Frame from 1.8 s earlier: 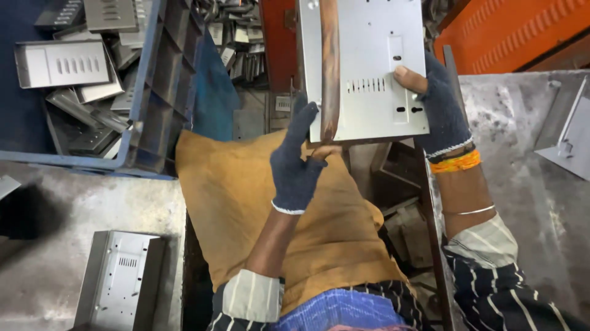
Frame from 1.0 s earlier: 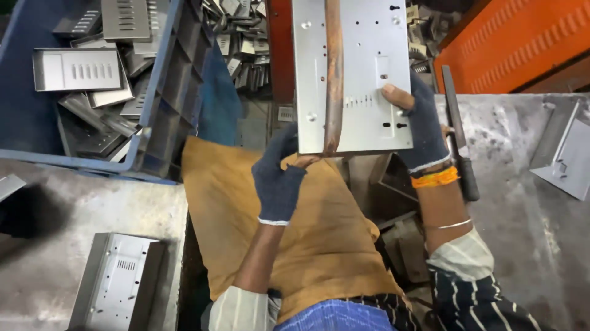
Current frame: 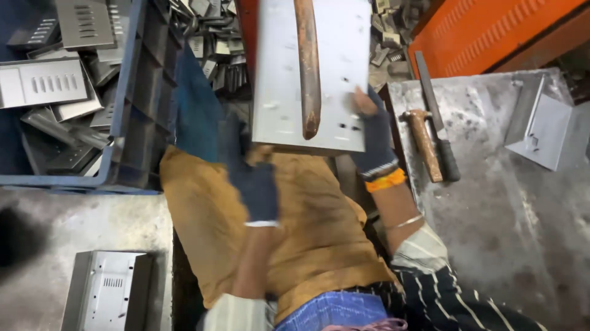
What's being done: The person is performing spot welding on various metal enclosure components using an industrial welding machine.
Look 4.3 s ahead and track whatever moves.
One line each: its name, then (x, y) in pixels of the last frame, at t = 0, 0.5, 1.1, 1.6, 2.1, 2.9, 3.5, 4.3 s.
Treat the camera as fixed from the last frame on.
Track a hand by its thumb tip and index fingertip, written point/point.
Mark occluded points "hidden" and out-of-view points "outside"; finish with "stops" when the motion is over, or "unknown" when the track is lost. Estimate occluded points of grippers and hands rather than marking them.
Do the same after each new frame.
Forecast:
folded sheet metal enclosure: (311, 74) (324, 133) (344, 108) (347, 109) (288, 189) (230, 116) (238, 115) (361, 214)
left hand: (269, 141)/(241, 121) (292, 138)/(265, 94) (295, 159)/(277, 98) (238, 134)/(268, 94) (239, 176)/(242, 188) (286, 119)/(268, 119) (284, 118)/(269, 118) (408, 213)/(392, 222)
right hand: (360, 96)/(348, 84) (315, 105)/(326, 115) (325, 126)/(336, 128) (319, 122)/(329, 121) (351, 163)/(349, 156) (317, 151)/(319, 99) (320, 145)/(316, 102) (428, 161)/(422, 186)

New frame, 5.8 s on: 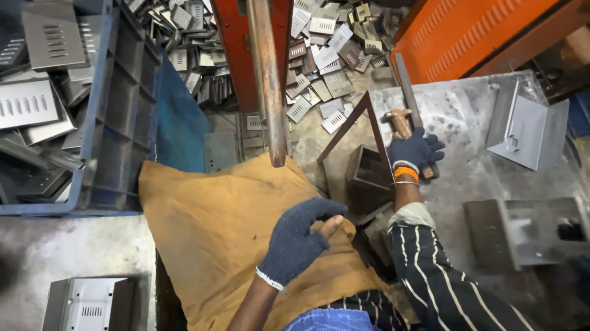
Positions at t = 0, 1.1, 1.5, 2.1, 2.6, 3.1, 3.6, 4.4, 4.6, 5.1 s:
folded sheet metal enclosure: (89, 306) (89, 306) (89, 306) (89, 306) (89, 306) (89, 306) outside outside (43, 151) outside
small louvered metal panel: (25, 104) (25, 104) (25, 104) (25, 104) (25, 104) (25, 104) (25, 104) (25, 104) (23, 107) outside
wooden-handled hammer: (406, 136) (394, 109) (397, 114) (444, 130) (431, 124) (416, 128) stops
flat metal file with black handle: (411, 106) (440, 115) (426, 105) stops
left hand: (340, 219)/(339, 211) (330, 205)/(331, 201) (329, 206)/(331, 203) (334, 194)/(334, 187) (369, 185)/(366, 176) (329, 192)/(331, 182) (110, 327)/outside outside (2, 130)/(0, 123) outside
right hand: (398, 137)/(419, 133) (390, 141)/(415, 135) (377, 121)/(408, 100) (421, 136)/(417, 132) (391, 131)/(393, 127) (384, 125)/(389, 112) (181, 251)/(164, 247) (120, 189)/(159, 158) (184, 178)/(219, 168) (166, 178)/(199, 135)

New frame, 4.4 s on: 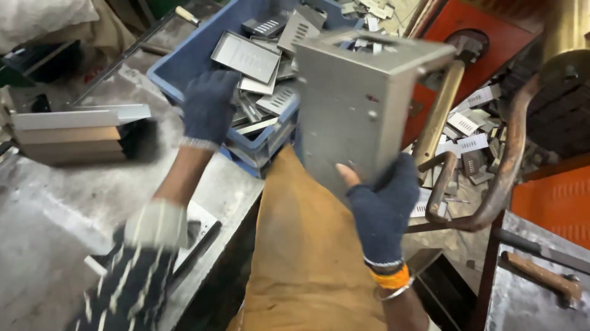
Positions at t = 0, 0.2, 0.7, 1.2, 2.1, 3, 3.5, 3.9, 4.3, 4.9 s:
folded sheet metal enclosure: (360, 110) (374, 123) (445, 101) (583, 246) (559, 239) (589, 207) outside outside outside outside
small louvered metal panel: (246, 57) (245, 62) (239, 58) (324, 186) (384, 214) (404, 163) (410, 166) (411, 172) (404, 223) (436, 245)
left hand: (228, 92)/(236, 81) (235, 71)/(236, 66) (237, 80)/(225, 68) (332, 187)/(366, 190) (407, 215)/(403, 204) (451, 216)/(417, 154) (453, 218)/(420, 153) (454, 225)/(424, 158) (413, 182)/(404, 153) (436, 206)/(445, 193)
right hand: (335, 168)/(375, 163) (357, 184)/(391, 194) (389, 184)/(428, 168) (553, 271)/(546, 242) (473, 270)/(478, 255) (463, 223)/(492, 210) (475, 221)/(489, 210) (506, 225)/(516, 207) (515, 248)/(515, 221) (558, 228)/(535, 207)

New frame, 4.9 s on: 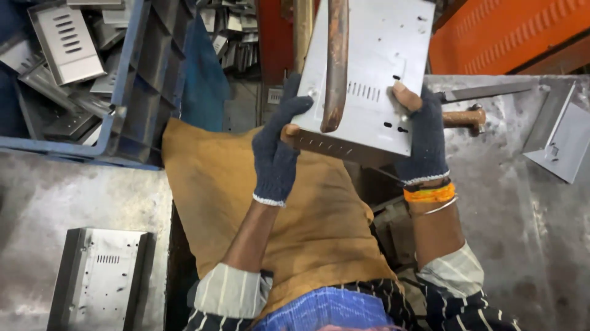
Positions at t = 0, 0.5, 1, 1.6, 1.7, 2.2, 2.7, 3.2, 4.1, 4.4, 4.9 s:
folded sheet metal enclosure: (361, 74) (370, 74) (363, 62) (343, 52) (335, 53) (324, 50) (310, 47) (348, 141) (379, 91) (381, 95) (284, 180)
small louvered metal panel: (341, 151) (347, 150) hidden hidden hidden hidden hidden (299, 121) (297, 114) (301, 122) (340, 183)
left hand: (291, 123)/(302, 103) (297, 127)/(307, 106) (319, 138)/(309, 107) (322, 144)/(300, 111) (313, 142)/(280, 107) (271, 138)/(257, 105) (252, 131)/(250, 117) (304, 116)/(284, 91) (306, 132)/(290, 75) (298, 117)/(287, 74) (269, 156)/(253, 180)
right hand: (403, 86)/(386, 75) (399, 88)/(397, 64) (406, 62)/(395, 44) (382, 60)/(370, 35) (379, 59)/(367, 43) (366, 69)/(356, 43) (353, 74)/(349, 47) (345, 100)/(349, 98) (340, 107)/(360, 114) (346, 102)/(358, 108) (380, 150)/(377, 133)

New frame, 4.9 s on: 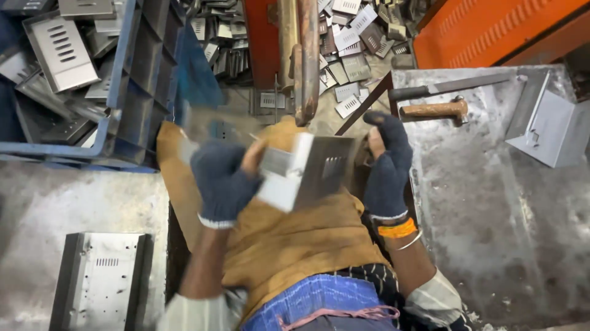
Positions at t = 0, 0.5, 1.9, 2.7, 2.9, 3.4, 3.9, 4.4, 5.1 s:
folded sheet metal enclosure: (272, 165) (235, 82) (383, 194) (471, 150) (458, 160) stops
folded sheet metal enclosure: (101, 281) (101, 281) (101, 281) (101, 281) (105, 281) (61, 274) (184, 155) (152, 175) (398, 89)
small louvered metal panel: (327, 170) hidden hidden (435, 160) (418, 168) stops
small louvered metal panel: (61, 52) (61, 52) (61, 52) (61, 52) (61, 52) (61, 52) (56, 36) (8, 84) (216, 159)
left hand: (258, 146)/(244, 170) (291, 90)/(263, 98) (438, 207)/(416, 204) (154, 226)/(142, 219) (144, 285)/(131, 287) (116, 292)/(107, 264) (92, 50)/(74, 43) (17, 90)/(8, 99) (196, 163)/(241, 135)
right hand: (364, 137)/(361, 121) (305, 136)/(327, 81) (474, 154)/(453, 185) (391, 141)/(399, 129) (316, 171)/(307, 152) (141, 265)/(91, 257) (268, 203)/(264, 178) (240, 213)/(254, 191) (407, 122)/(400, 99)

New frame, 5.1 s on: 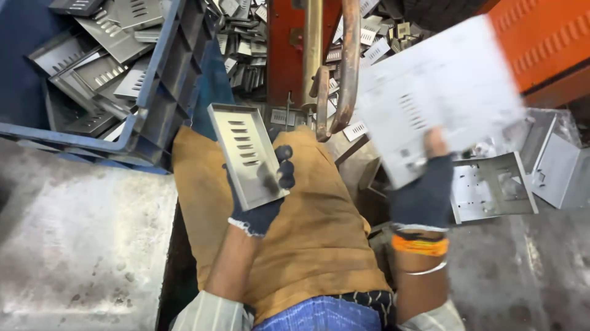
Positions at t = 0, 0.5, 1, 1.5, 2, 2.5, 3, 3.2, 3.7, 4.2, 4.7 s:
folded sheet metal enclosure: (438, 99) (364, 119) (370, 121) (369, 106) (369, 70) (368, 65) (364, 71) (366, 69) (378, 58) (375, 90) (380, 79)
small louvered metal panel: (247, 154) (294, 162) (304, 161) (299, 150) (298, 91) (299, 83) (296, 87) (296, 86) (303, 91) (345, 158) (355, 147)
left hand: (229, 155)/(272, 135) (272, 148)/(300, 162) (282, 145)/(305, 150) (330, 180)/(280, 129) (327, 130)/(287, 83) (329, 118)/(286, 84) (325, 121)/(285, 84) (325, 122)/(286, 85) (318, 122)/(297, 95) (300, 127)/(306, 105) (312, 121)/(321, 111)
right hand: (439, 134)/(431, 114) (362, 166)/(367, 146) (363, 165)/(367, 147) (367, 157)/(369, 138) (366, 119)/(360, 109) (353, 114)/(358, 101) (362, 101)/(359, 93) (363, 103)/(364, 91) (370, 99)/(370, 80) (415, 127)/(398, 121) (407, 101)/(400, 85)

